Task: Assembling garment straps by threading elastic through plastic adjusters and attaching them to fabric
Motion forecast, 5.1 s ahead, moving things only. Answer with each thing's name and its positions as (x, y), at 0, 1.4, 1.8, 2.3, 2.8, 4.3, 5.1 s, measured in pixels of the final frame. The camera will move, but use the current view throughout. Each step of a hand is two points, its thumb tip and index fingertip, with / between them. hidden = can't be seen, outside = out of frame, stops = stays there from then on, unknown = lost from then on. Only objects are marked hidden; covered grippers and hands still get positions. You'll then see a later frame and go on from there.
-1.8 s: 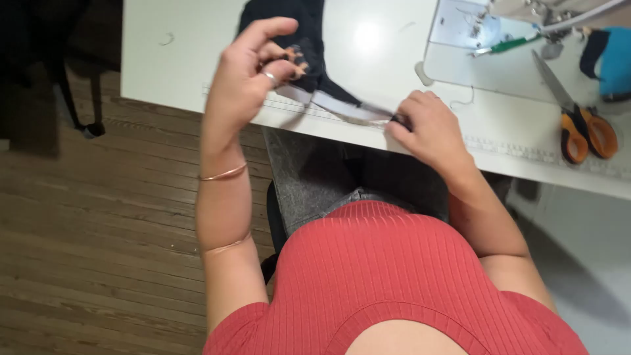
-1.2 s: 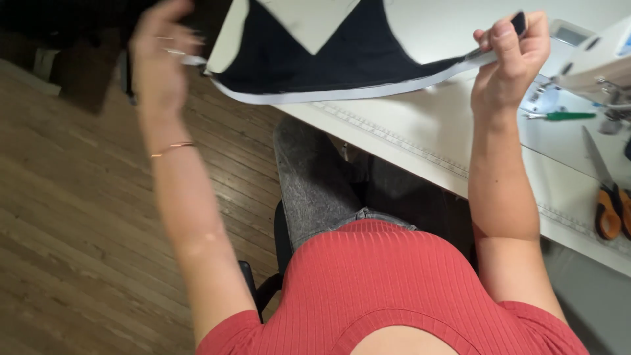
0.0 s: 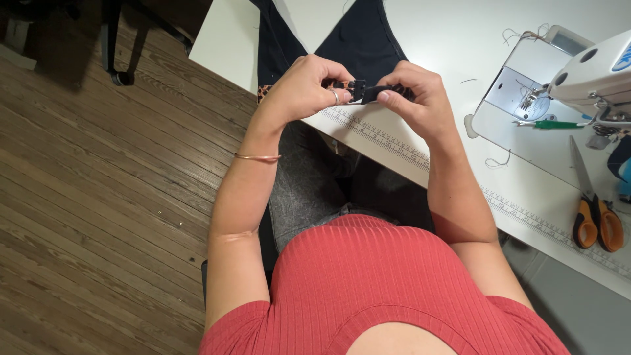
black bralette with leopard-print band: (330, 59) (336, 64) (336, 64) (335, 65) (334, 65) (384, 93) (384, 95)
left hand: (349, 98)/(355, 96) (354, 104)/(357, 105) (353, 101)/(359, 100) (361, 103)/(361, 107) (359, 103)/(357, 108) (293, 103)/(315, 91) (370, 163)/(373, 110)
right hand: (377, 92)/(376, 90) (386, 90)/(383, 102) (394, 91)/(386, 104) (378, 92)/(382, 100) (383, 91)/(383, 99) (465, 113)/(464, 125) (381, 171)/(394, 118)

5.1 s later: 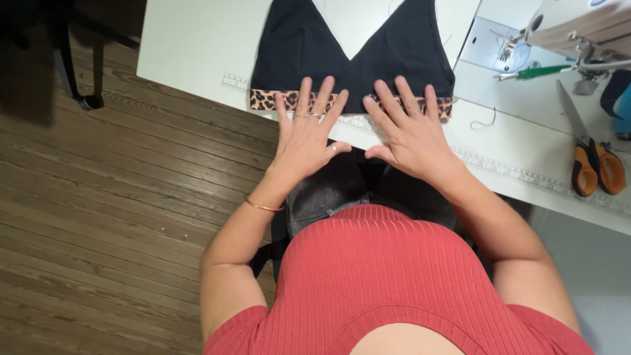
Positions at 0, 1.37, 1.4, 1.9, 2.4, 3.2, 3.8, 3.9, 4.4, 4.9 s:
black bralette with leopard-print band: (351, 75) (264, 35) (262, 32) (254, 21) (317, 22) (317, 32) (306, 24) (305, 26) (313, 20) (346, 17)
left hand: (350, 148)/(343, 92) (275, 97)/(302, 55) (274, 94)/(301, 51) (277, 50)/(246, 5) (299, 27)/outside (291, 76)/(298, 53) (264, 78)/(233, 30) (255, 69)/(228, 27) (240, 68)/(256, 48) (349, 88)/(360, 77)
right hand: (361, 156)/(366, 97) outside outside outside unknown

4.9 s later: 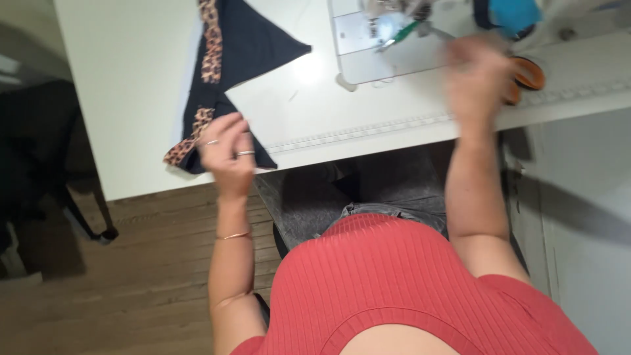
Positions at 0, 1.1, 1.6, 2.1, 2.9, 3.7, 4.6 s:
black bralette with leopard-print band: (217, 87) (206, 107) stops
blue plastic packet: (515, 14) (400, 97) (304, 93) (256, 76) (314, 84) stops
black elastic strap with adjuster: hidden hidden hidden (356, 114) (335, 118) (332, 121) (316, 116)
black elastic strap with adjuster: hidden hidden hidden (356, 113) (337, 116) (334, 120) (318, 116)
left hand: (246, 136)/(249, 124) (440, 122)/(432, 118) (299, 90)/(313, 103) (259, 80)/(262, 82) (338, 123)/(336, 110) (326, 123)/(328, 111) (290, 112)/(278, 111)
right hand: (433, 53)/(436, 51) (450, 112)/(464, 110) (360, 113)/(367, 113) (360, 94)/(348, 88) (348, 120)/(340, 87) (339, 115)/(345, 112) (375, 91)/(375, 92)

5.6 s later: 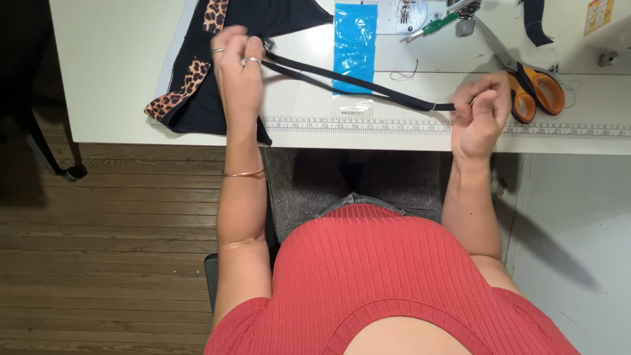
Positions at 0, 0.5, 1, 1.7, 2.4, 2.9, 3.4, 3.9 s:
black elastic strap with adjuster: (350, 89) (307, 107) (296, 98) (289, 93) (318, 115) stops
black elastic strap with adjuster: (355, 81) (322, 83) (310, 77) (375, 73) (372, 89) (329, 73) (344, 77) (347, 92)
left hand: (254, 40)/(255, 48) (388, 102)/(397, 92) (371, 100)/(365, 115) (357, 89)/(370, 76) (298, 88)/(301, 58) (306, 76)/(311, 76) (332, 78)/(331, 71) (330, 74)/(334, 79)
right hand: (492, 90)/(475, 92) (459, 78)/(438, 77) (384, 93)/(381, 88) (401, 61)/(401, 73) (404, 75)/(417, 77) (342, 69)/(340, 70) (351, 70)/(346, 67) (348, 81)/(352, 84)

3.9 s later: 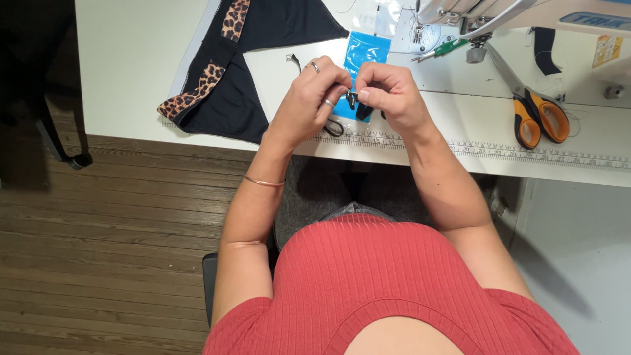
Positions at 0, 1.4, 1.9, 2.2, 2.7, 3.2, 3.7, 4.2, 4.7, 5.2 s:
blue plastic packet: (365, 61) (367, 63) (400, 37) stops
black elastic strap with adjuster: (331, 127) (319, 39) (280, 51) (295, 67) (298, 71) (297, 86) (294, 91) (291, 95) (337, 124) (296, 86)
black elastic strap with adjuster: (357, 103) (446, 107) stops
left hand: (342, 85)/(345, 90) (248, 56)/(250, 61) (287, 75)/(291, 74) (308, 89)/(312, 87) (320, 94)/(327, 92) (351, 108)/(348, 93) (346, 111)/(354, 112) (344, 116)/(344, 125) (286, 131)/(290, 121) (217, 148)/(220, 147)
right hand: (359, 93)/(362, 96) (358, 119)/(360, 93) (326, 91)/(317, 77) (327, 89)/(321, 77) (345, 85)/(338, 83) (345, 91)/(367, 78) (355, 107)/(340, 95) (347, 110)/(344, 116) (474, 97)/(434, 103) (225, 101)/(230, 104)

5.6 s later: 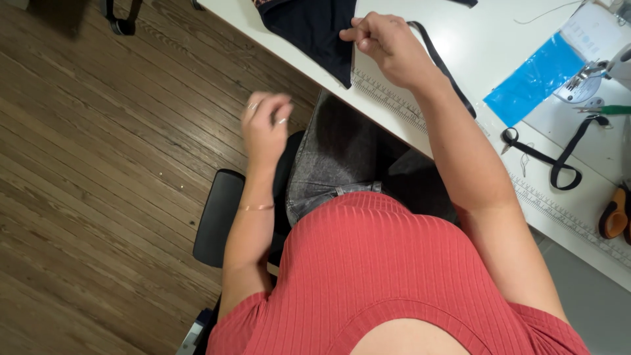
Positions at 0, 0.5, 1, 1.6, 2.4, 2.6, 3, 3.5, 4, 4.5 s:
black elastic strap with adjuster: (441, 67) (442, 68) (456, 84) (499, 65) (501, 40) (495, 22) (519, 32) (504, 24) (501, 30) (488, 39)
left hand: (287, 105)/(287, 101) (320, 85)/(318, 92) (236, 110)/(218, 92) (452, 32)/(469, 21) (479, 12)/(476, 18) (481, 9)/(476, 14) (499, 12)/(499, 6) (489, 2)/(500, 12) (463, 8)/(495, 15) outside
right hand: (359, 38)/(365, 46) (358, 38)/(363, 45) (376, 24)/(378, 25) (493, 37)/(496, 30) (508, 28)/(503, 7) (497, 32)/(495, 16) (503, 33)/(510, 36) (497, 32)/(502, 32) (501, 44)/(501, 40) (505, 25)/(512, 16)

